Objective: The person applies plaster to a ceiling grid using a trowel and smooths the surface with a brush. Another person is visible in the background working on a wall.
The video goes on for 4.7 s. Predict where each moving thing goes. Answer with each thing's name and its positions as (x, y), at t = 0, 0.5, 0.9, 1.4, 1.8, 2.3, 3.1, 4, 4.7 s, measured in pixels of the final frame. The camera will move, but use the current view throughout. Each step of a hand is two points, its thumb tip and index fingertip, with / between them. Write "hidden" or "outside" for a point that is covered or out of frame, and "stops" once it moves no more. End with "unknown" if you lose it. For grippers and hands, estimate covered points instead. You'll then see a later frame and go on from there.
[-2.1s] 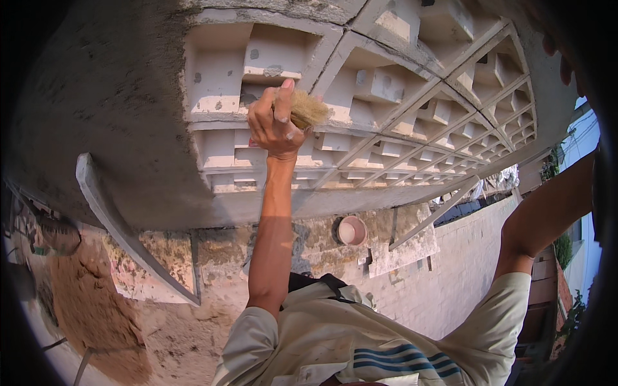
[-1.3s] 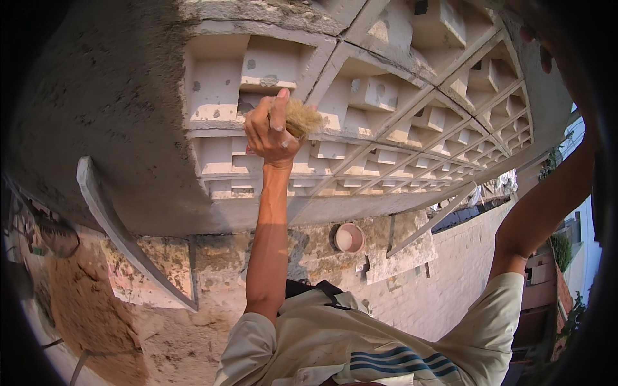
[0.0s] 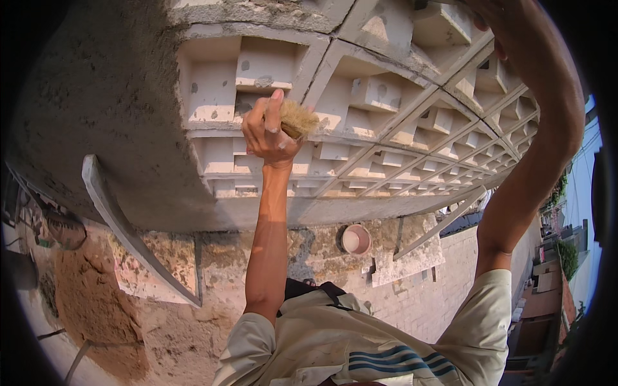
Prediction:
metal scraper trowel with black handle: hidden (411, 53) (400, 63) (454, 56) (465, 67) (468, 85) (439, 65) (442, 73) (464, 70)
right hand: (481, 1)/outside (417, 108)/(421, 69) (400, 128)/(405, 77) (479, 79)/(476, 61) (496, 81)/(489, 66) (506, 113)/(501, 91) (466, 92)/(462, 76) (473, 104)/(471, 89) (473, 58)/(470, 53)

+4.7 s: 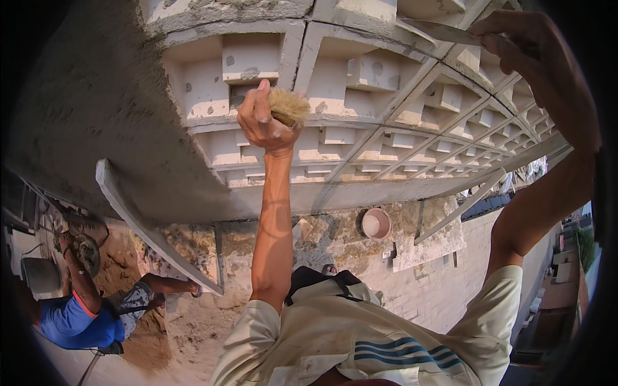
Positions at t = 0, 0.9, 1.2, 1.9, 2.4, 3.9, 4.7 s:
brush with pale bristles: (286, 109) (298, 204) (283, 229) (263, 316) (248, 302) (270, 313) (270, 316)
metal scraper trowel with black handle: (458, 36) (455, 12) (458, 18) (472, 76) (439, 101) (425, 81) (402, 71)
left hand: (304, 91)/(260, 85) (293, 189)/(273, 183) (291, 225)/(276, 212) (269, 314)/(266, 317) (256, 298)/(250, 298) (277, 309)/(270, 311) (277, 313)/(271, 318)
right hand: (465, 21)/(463, 17) outside/(469, 12) (482, 18)/(486, 32) (502, 102)/(493, 80) (451, 136)/(455, 119) (440, 107)/(444, 89) (420, 99)/(421, 79)

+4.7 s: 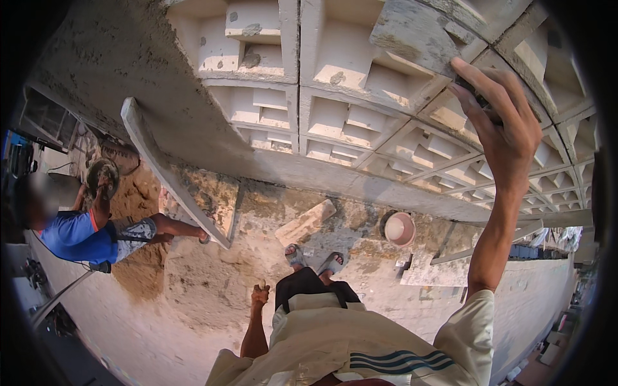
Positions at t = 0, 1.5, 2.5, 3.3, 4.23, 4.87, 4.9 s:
brush with pale bristles: (261, 285) (260, 273) stops
metal scraper trowel with black handle: (435, 48) (413, 33) (421, 43) (433, 48) (436, 54) (444, 57) (444, 57)
left hand: (268, 284)/(262, 286) (266, 272)/(259, 272) (267, 274)/(260, 274) stops
right hand: (457, 91)/(456, 60) (450, 77)/(440, 43) (451, 88)/(443, 55) (455, 88)/(456, 54) (453, 93)/(456, 63) (461, 97)/(465, 67) (461, 96)/(465, 67)

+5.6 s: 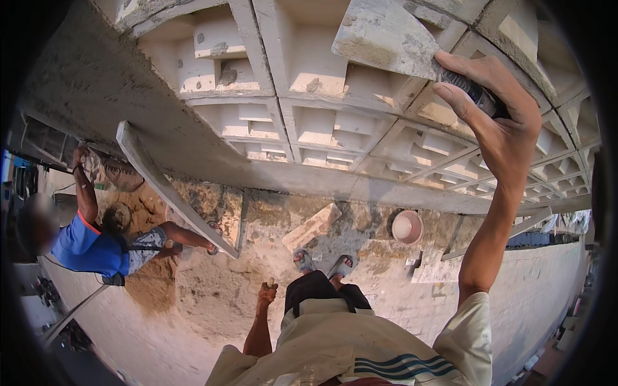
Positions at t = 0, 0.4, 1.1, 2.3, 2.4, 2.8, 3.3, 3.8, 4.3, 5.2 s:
metal scraper trowel with black handle: (409, 49) (406, 49) (416, 51) (461, 73) (467, 74) (459, 68) (456, 66) (469, 80) (452, 68) (460, 69)
right hand: (443, 93)/(443, 57) (444, 91)/(444, 53) (446, 94)/(449, 58) (478, 115)/(489, 84) (483, 116)/(493, 86) (480, 114)/(489, 84) (473, 106)/(481, 77) (484, 124)/(495, 95) (474, 113)/(484, 84) (482, 114)/(490, 84)

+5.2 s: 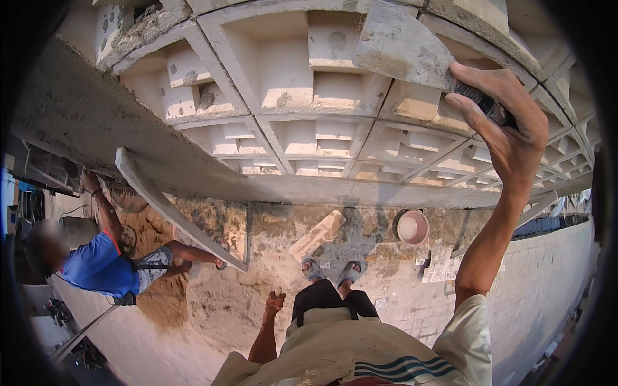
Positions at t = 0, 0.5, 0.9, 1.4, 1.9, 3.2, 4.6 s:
brush with pale bristles: (278, 291) (277, 289) (279, 289) (273, 289) (269, 285) (271, 289) (268, 278)
metal scraper trowel with black handle: (426, 59) (425, 59) (382, 45) (355, 40) (418, 57) (398, 43) (359, 82)
left hand: (282, 296)/(279, 295) (284, 290)/(284, 288) (286, 291)/(279, 291) (280, 290)/(274, 290) (278, 288)/(271, 287) (278, 290)/(273, 289) (275, 279)/(270, 277)
right hand: (458, 103)/(461, 69) (456, 101)/(458, 67) (423, 85)/(420, 50) (398, 80)/(392, 41) (448, 92)/(452, 60) (431, 75)/(428, 46) (361, 124)/(373, 99)

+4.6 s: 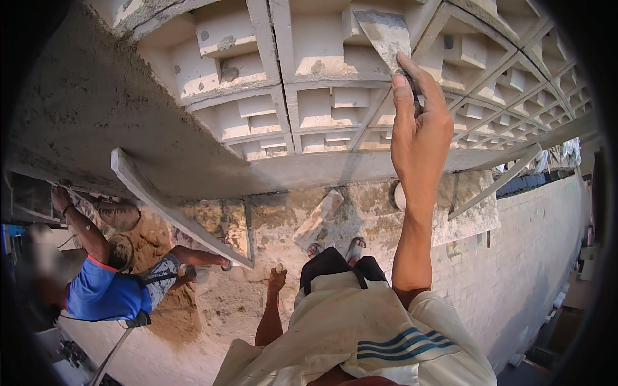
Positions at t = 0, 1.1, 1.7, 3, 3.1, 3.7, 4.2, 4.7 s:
brush with pale bristles: (279, 269) (272, 276) (259, 222) (258, 274) (256, 274) (256, 278) (251, 275) (246, 283)
metal scraper trowel with black handle: (394, 50) (387, 234) (406, 124) (389, 37) (394, 50) (346, 107) (337, 100) (356, 83)
left hand: (287, 269)/(280, 268) (275, 271)/(270, 269) (270, 224)/(259, 212) (266, 275)/(261, 274) (263, 277)/(257, 275) (262, 278)/(257, 276) (256, 275)/(250, 273) (253, 283)/(247, 282)
right hand: (401, 82)/(404, 64) (389, 246)/(392, 234) (404, 160)/(414, 136) (383, 57)/(391, 35) (392, 73)/(399, 51) (346, 141)/(348, 121) (343, 140)/(346, 118) (384, 108)/(369, 84)

